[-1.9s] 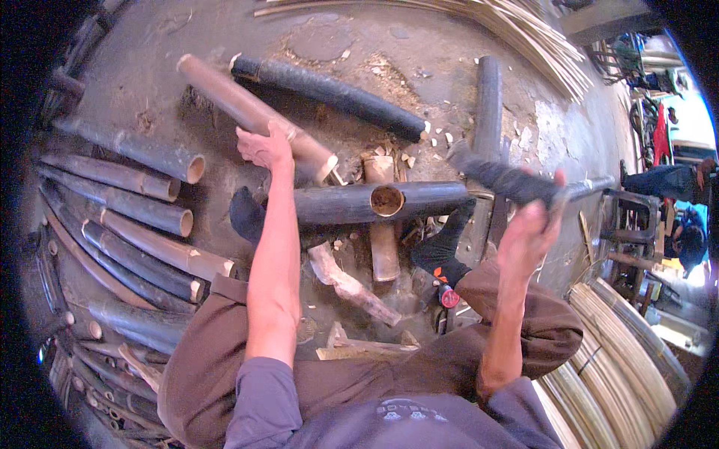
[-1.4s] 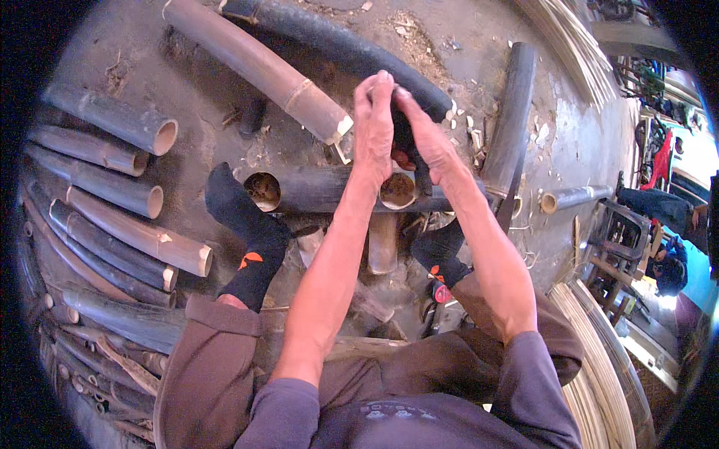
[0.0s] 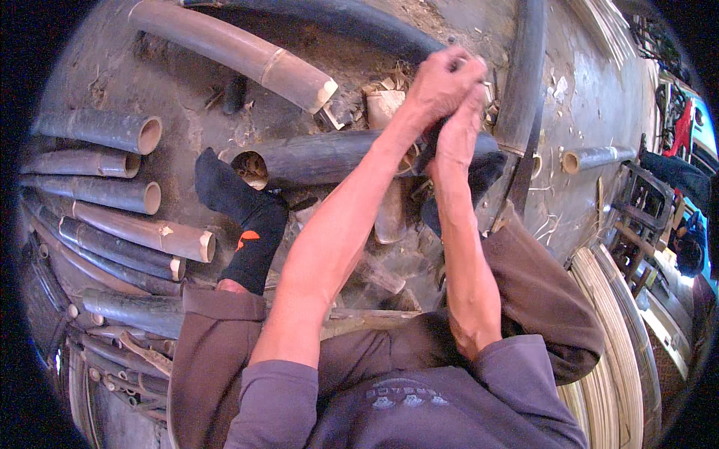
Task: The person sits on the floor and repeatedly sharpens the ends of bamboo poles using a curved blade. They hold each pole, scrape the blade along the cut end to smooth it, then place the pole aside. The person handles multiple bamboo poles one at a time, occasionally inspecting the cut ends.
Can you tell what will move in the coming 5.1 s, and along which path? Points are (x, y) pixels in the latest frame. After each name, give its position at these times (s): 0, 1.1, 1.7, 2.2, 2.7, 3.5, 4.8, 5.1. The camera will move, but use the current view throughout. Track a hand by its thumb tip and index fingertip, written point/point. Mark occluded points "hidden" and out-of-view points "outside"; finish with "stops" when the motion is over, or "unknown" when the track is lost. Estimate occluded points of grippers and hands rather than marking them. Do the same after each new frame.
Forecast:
curved knife with black handle: (433, 135) (366, 112) (354, 136) (361, 131) (428, 111) (439, 178) (444, 162) (393, 106)
left hand: (481, 65)/(472, 70) (381, 44)/(384, 40) (315, 87)/(312, 81) (344, 64)/(333, 58) (431, 33)/(388, 33) (512, 175)/(506, 163) (511, 155)/(501, 154) (413, 45)/(394, 40)
right hand: (480, 87)/(467, 74) (380, 70)/(372, 58) (331, 111)/(317, 89) (351, 89)/(334, 73) (433, 57)/(395, 59) (491, 162)/(480, 138) (490, 157)/(485, 141) (417, 57)/(375, 72)

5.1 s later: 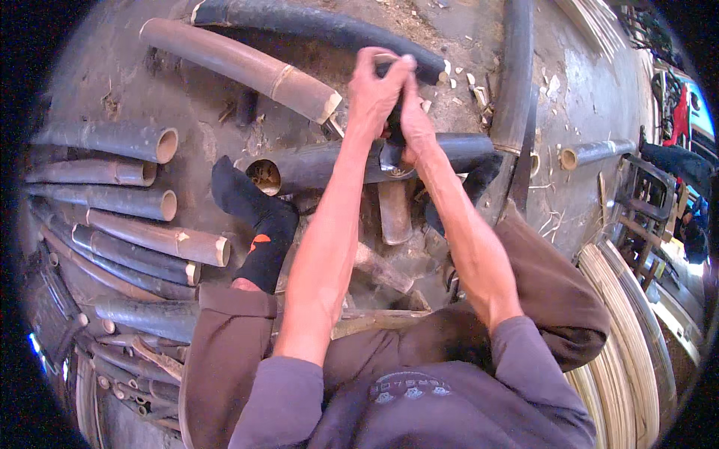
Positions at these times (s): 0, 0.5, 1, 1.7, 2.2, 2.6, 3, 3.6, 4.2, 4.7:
curved knife with black handle: (394, 116) (375, 112) (453, 221) (429, 186) (425, 193) (449, 160) (428, 191) (405, 210) (360, 147) (443, 226)
left hand: (410, 59)/(393, 55) (342, 126)/(332, 121) (468, 196)/(453, 186) (437, 168)/(432, 181) (445, 174)/(421, 191) (436, 132)/(446, 150) (416, 162)/(406, 169) (396, 182)/(376, 186) (373, 110)/(353, 105) (306, 73)/(266, 88)
right hand: (414, 69)/(377, 85) (367, 100)/(365, 80) (428, 267)/(469, 206) (420, 199)/(426, 160) (415, 205)/(428, 165) (441, 177)/(422, 140) (416, 216)/(400, 170) (385, 219)/(381, 172) (350, 131)/(378, 136) (426, 240)/(448, 193)

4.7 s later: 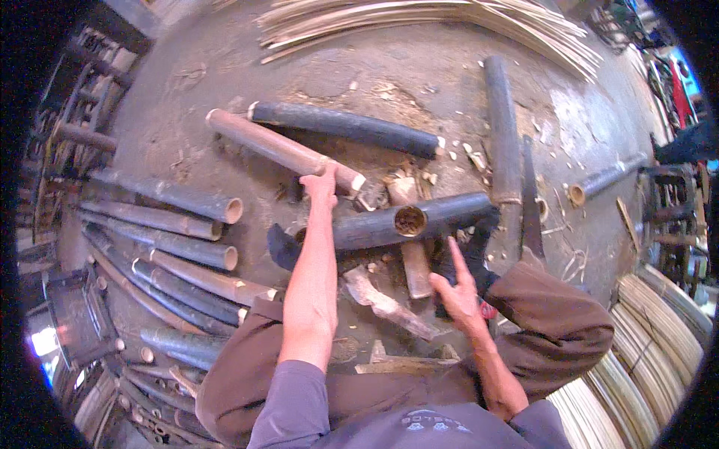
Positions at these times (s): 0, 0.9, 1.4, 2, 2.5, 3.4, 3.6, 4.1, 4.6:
brown bamboo pole with carved ends: (285, 150) (258, 143) (314, 148) (374, 130) (424, 136) (447, 192) (462, 173) (467, 175) (449, 174)
curved knife with black handle: (448, 267) (616, 281) (649, 267) (515, 234) (509, 228) hidden hidden hidden hidden
rough wooden club: (385, 305) (385, 305) (385, 305) (385, 305) (385, 305) (409, 317) (475, 315) hidden hidden
left hand: (336, 163)/(308, 177) (270, 143)/(268, 122) (377, 177)/(308, 156) (444, 200)/(371, 164) (500, 159)/(384, 84) (578, 209)/(485, 49) (567, 186)/(481, 47) (552, 173)/(469, 49) (533, 169)/(453, 57)
right hand: (434, 280)/(450, 241) (600, 283)/(634, 243) (646, 260)/(665, 239) (509, 240)/(520, 222) (517, 232)/(525, 217) (412, 331)/(416, 299) (465, 363)/(481, 322) unknown

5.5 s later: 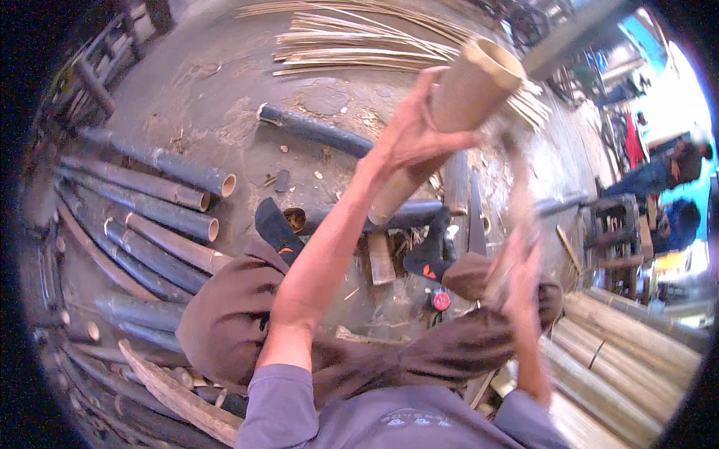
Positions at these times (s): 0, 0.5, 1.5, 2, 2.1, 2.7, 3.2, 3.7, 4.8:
brown bamboo pole with carved ends: (429, 140) (432, 232) (459, 239) (292, 163) (292, 161) (282, 177) stops
curved knife with black handle: hidden hidden hidden hidden hidden (445, 243) (515, 235) (598, 218) (400, 236)
rough wooden club: (517, 213) (363, 283) stops
dark bamboo pole with two holes: (368, 218) (368, 218) (368, 218) (368, 218) (368, 218) (356, 222) stops
left hand: (480, 143)/(451, 77) (493, 299)/(511, 224) (539, 243)/(554, 210) (265, 120)/(254, 120) (287, 121)/(281, 119) (347, 242)/(350, 203) (343, 236)/(347, 201) (345, 235)/(348, 203) (407, 222)/(399, 243)
right hand: (518, 232)/(516, 233) (431, 264)/(418, 265) (501, 243)/(464, 241) (319, 185)/(322, 154) (322, 169)/(321, 147) (440, 270)/(447, 268) (526, 237)/(508, 233) (610, 224)/(591, 202) (395, 244)/(396, 219)

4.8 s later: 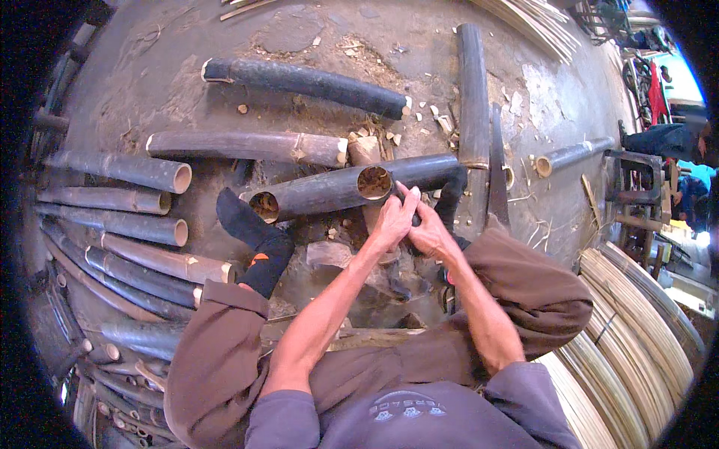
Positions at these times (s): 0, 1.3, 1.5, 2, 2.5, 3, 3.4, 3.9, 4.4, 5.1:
curved knife with black handle: (407, 207) (382, 221) (418, 223) (505, 103) (351, 145) (354, 149) (386, 145) (416, 190) (355, 152) (328, 181)
left hand: (415, 189)/(405, 210) (347, 161)/(337, 161) (341, 148)/(332, 149) (332, 102)/(338, 106) (312, 109)/(320, 109) (314, 107)/(318, 111) (379, 92)/(385, 93) (470, 155)/(467, 158) (362, 96)/(364, 96) (297, 172)/(299, 165)
right hand: (399, 222)/(400, 185) (377, 231)/(383, 213) (432, 253)/(445, 208) (566, 77)/(513, 48) (327, 116)/(332, 118) (331, 118)/(327, 119) (386, 105)/(382, 106) (460, 169)/(444, 155) (366, 113)/(362, 105) (314, 188)/(306, 172)

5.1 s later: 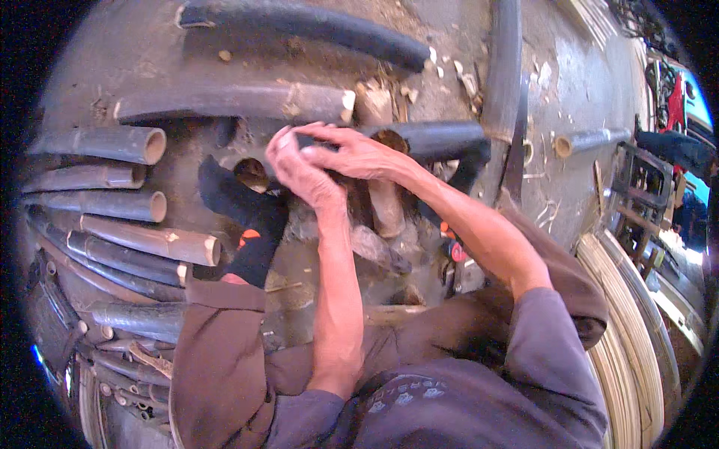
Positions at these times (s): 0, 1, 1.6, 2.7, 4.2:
brown bamboo pole with carved ends: (238, 101) (238, 101) (238, 101) (238, 101) (242, 70)
curved knife with black handle: (326, 146) (421, 155) (347, 133) (538, 154) hidden
rough wooden club: (365, 241) (365, 241) (365, 241) (365, 241) (450, 294)
left hand: (287, 137)/(289, 126) (490, 128)/(484, 124) (310, 101)/(302, 101) (307, 100)/(289, 98) (157, 48)/(209, 6)
right hand: (307, 156)/(298, 133) (478, 136)/(463, 118) (324, 110)/(306, 123) (539, 140)/(542, 135) (479, 313)/(493, 292)

